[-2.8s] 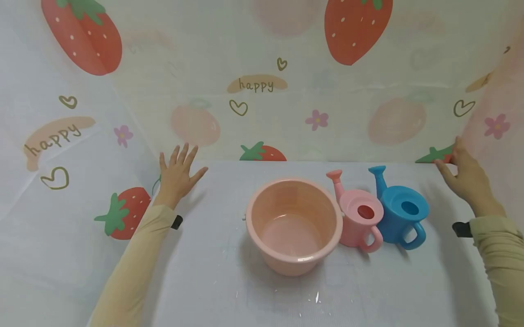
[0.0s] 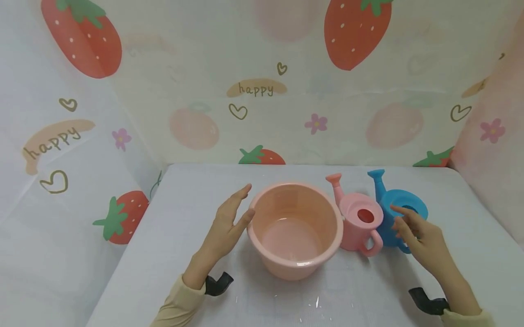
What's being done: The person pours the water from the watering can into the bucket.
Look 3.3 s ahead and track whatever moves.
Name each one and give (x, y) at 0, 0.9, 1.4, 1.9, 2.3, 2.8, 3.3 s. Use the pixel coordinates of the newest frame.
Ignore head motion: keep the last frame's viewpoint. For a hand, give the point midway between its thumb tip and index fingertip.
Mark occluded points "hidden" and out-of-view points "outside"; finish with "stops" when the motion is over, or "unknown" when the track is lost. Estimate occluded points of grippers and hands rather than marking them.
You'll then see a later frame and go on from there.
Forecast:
right hand: (380, 212) (363, 223) (362, 228) (356, 235) (357, 234) (357, 235) (366, 235)

